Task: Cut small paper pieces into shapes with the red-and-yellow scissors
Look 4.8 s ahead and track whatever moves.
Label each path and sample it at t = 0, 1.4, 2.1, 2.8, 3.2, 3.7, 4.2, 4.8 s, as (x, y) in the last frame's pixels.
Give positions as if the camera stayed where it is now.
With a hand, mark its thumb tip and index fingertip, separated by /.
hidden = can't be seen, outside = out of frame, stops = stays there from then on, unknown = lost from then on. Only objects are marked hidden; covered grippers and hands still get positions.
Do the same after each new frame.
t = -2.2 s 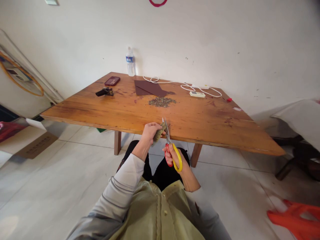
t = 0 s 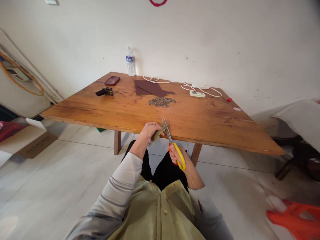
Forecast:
right hand: (167, 144)/(168, 152) (165, 143)/(166, 151) (165, 143)/(165, 151) (164, 142)/(162, 150) (166, 141)/(161, 152) (166, 142)/(163, 151) stops

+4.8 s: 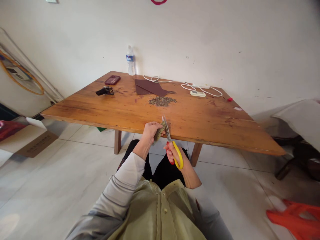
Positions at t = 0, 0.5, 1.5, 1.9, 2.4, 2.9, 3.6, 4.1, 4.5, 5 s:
red-and-yellow scissors: (170, 139) (175, 137) (192, 126) (184, 124) (178, 123) (178, 126) (179, 130) (181, 135) (181, 132) (176, 129)
olive leaf-shaped paper piece with writing: (159, 131) (164, 120) (167, 124) (168, 126) (166, 109) (168, 107) (163, 111) (164, 113) (168, 109) (163, 109)
left hand: (163, 126)/(162, 127) (163, 120)/(161, 122) (171, 122)/(173, 126) (164, 123)/(168, 126) (170, 102)/(166, 105) (172, 100)/(167, 104) (171, 102)/(166, 107) (172, 104)/(169, 109) (171, 100)/(167, 107) (172, 108)/(171, 111)
right hand: (169, 141)/(165, 150) (180, 135)/(167, 147) (193, 128)/(179, 135) (184, 125)/(173, 132) (180, 122)/(169, 133) unknown

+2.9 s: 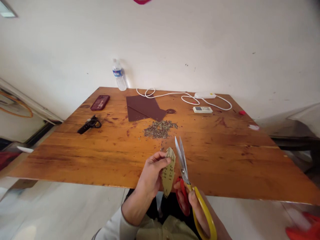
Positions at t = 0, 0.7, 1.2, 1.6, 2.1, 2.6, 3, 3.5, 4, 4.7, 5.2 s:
red-and-yellow scissors: (185, 185) (186, 195) (189, 199) (189, 192) (182, 190) (180, 186) (179, 182) stops
olive leaf-shaped paper piece with writing: (169, 171) (162, 181) (164, 181) (169, 172) (162, 167) (147, 161) stops
left hand: (174, 160)/(167, 160) (172, 166)/(166, 167) (174, 167)/(170, 169) (172, 161)/(168, 163) (175, 171)/(173, 167) (161, 160)/(156, 157) (165, 163)/(158, 165) (166, 163)/(157, 162) (165, 163)/(155, 163) (164, 162)/(157, 157) (164, 163)/(156, 158)

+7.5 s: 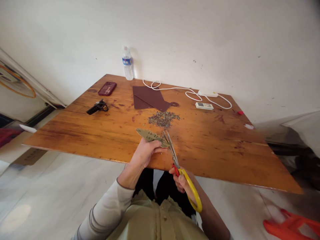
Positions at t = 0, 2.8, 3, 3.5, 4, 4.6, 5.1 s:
right hand: (177, 173)/(169, 174) (174, 171)/(172, 184) (176, 170)/(169, 181) (176, 171)/(168, 179) (179, 171)/(166, 178) (176, 169)/(166, 178) (175, 171)/(170, 182)

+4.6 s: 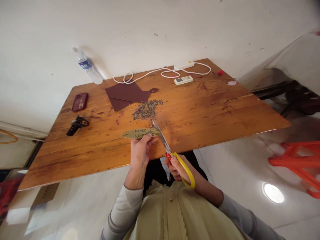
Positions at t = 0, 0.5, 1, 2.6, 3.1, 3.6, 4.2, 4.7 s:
right hand: (168, 155)/(165, 164) (168, 156)/(169, 167) (167, 155)/(168, 166) (168, 158)/(175, 167) (166, 158)/(174, 167) unknown

